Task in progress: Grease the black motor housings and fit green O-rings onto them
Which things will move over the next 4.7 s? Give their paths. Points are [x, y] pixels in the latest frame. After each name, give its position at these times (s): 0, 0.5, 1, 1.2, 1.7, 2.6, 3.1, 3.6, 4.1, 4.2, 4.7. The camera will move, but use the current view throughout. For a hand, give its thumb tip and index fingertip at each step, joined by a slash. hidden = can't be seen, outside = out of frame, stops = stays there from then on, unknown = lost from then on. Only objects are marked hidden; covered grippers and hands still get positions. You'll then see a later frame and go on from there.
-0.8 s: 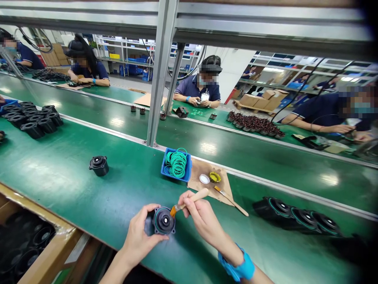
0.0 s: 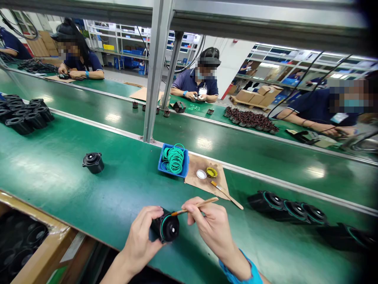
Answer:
wooden-handled brush: [194, 206] [191, 214] [188, 259] [190, 265] [193, 212] [206, 219] [210, 227] [265, 170] [256, 168] [227, 163] [176, 159]
black motor housing: [165, 226] [168, 228] [169, 224] [168, 222] [169, 229] [166, 224] [202, 244] [257, 180] [243, 190] stops
black motor housing: [93, 163] [93, 163] [93, 163] [93, 163] [93, 163] [93, 163] [93, 163] [93, 163] [92, 163] [95, 162] [157, 216]
left hand: [171, 234]/[164, 215] [170, 232]/[167, 217] [165, 227]/[168, 215] [168, 228]/[167, 213] [170, 233]/[168, 219] [172, 242]/[161, 211] [207, 254]/[187, 209] [183, 235]/[181, 209] [102, 166]/[91, 151] [103, 166]/[96, 152] [158, 228]/[157, 199]
right hand: [187, 202]/[188, 228] [179, 211]/[179, 229] [177, 251]/[174, 260] [180, 255]/[179, 268] [189, 205]/[186, 230] [187, 232]/[192, 224] [193, 263]/[208, 240] [247, 183]/[264, 179] [226, 173]/[230, 173] [210, 169]/[214, 170] [175, 161]/[178, 168]

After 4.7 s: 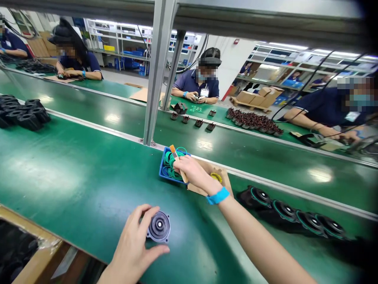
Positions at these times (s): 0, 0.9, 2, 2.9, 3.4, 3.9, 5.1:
wooden-handled brush: [179, 164] [187, 209] [212, 243] [201, 229] [197, 216] [197, 213] [198, 274]
black motor housing: [158, 226] [166, 232] [166, 232] [166, 236] [166, 235] [166, 237] [164, 229]
green O-ring: hidden [165, 225] [165, 230] [165, 235] [165, 235] [166, 239] [167, 232]
left hand: [160, 242]/[158, 209] [169, 248]/[161, 217] [165, 244]/[163, 240] [174, 252]/[158, 221] [176, 257]/[160, 223] [179, 257]/[161, 226] [170, 240]/[161, 223]
right hand: [178, 166]/[180, 175] [169, 223]/[181, 221] [196, 242]/[189, 236] [188, 222]/[190, 247] [184, 213]/[186, 237] [182, 210]/[185, 231] [185, 271]/[185, 276]

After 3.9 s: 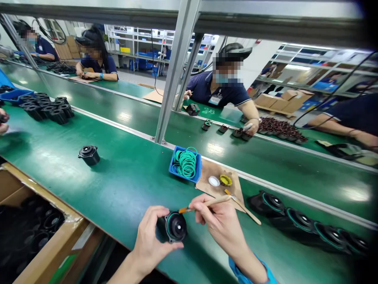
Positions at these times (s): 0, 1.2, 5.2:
wooden-handled brush: [205, 204] [203, 256] hidden
left hand: [185, 244]/[169, 215] [177, 230]/[170, 212] [85, 158]/[79, 145]
right hand: [191, 200]/[192, 220] [192, 250]/[191, 258] unknown

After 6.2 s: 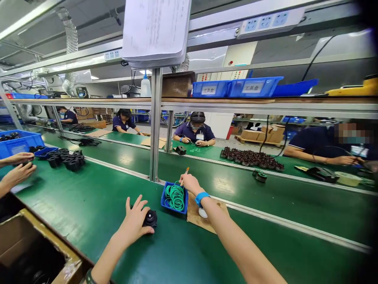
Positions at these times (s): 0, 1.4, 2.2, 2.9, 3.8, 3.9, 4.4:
wooden-handled brush: [185, 174] [183, 231] [184, 250] [195, 231] [193, 222] [193, 219] [193, 215]
black motor housing: [149, 219] [167, 233] [167, 232] [167, 237] [172, 241] stops
green O-ring: hidden [167, 230] [167, 230] [167, 235] [172, 241] stops
left hand: [154, 232]/[152, 213] [168, 242]/[163, 225] [167, 240]/[171, 246] [173, 247]/[166, 225] [176, 255]/[167, 230] stops
right hand: [177, 178]/[179, 174] [171, 239]/[171, 227] [176, 245]/[168, 245] [194, 218]/[189, 233] [181, 216]/[187, 230] [182, 215]/[187, 230] [182, 211]/[186, 229]

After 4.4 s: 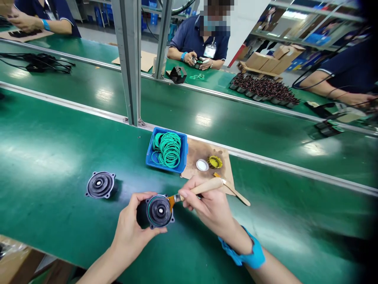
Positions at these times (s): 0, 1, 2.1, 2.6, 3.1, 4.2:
wooden-handled brush: [196, 191] [197, 217] [237, 233] [189, 216] outside [203, 138]
black motor housing: [159, 211] [161, 219] [157, 211] [175, 225] [340, 237] hidden
black motor housing: [101, 186] [101, 186] [101, 186] [101, 186] hidden [143, 210]
green O-ring: [159, 211] [165, 220] [158, 209] [173, 219] hidden hidden
left hand: [164, 225]/[151, 200] [158, 220]/[158, 213] [161, 226]/[152, 198] [153, 223]/[155, 208] unknown
right hand: [179, 190]/[181, 207] [170, 215]/[182, 222] [217, 222]/[200, 216] [174, 232]/[183, 226] [321, 212]/[349, 228] [181, 147]/[188, 151]

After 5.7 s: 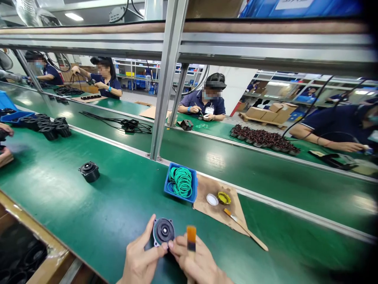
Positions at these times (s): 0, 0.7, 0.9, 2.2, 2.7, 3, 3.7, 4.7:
wooden-handled brush: [191, 254] [237, 193] [244, 193] [241, 209] [255, 204] [258, 208] [247, 226] [197, 225]
left hand: [159, 245]/[167, 247] [163, 242]/[156, 218] stops
right hand: [182, 260]/[172, 265] [234, 183]/[229, 195] [239, 185]/[234, 198] [230, 205]/[224, 205] [250, 197]/[241, 199] [252, 201]/[246, 202] [245, 224]/[232, 214] [196, 218]/[188, 228]

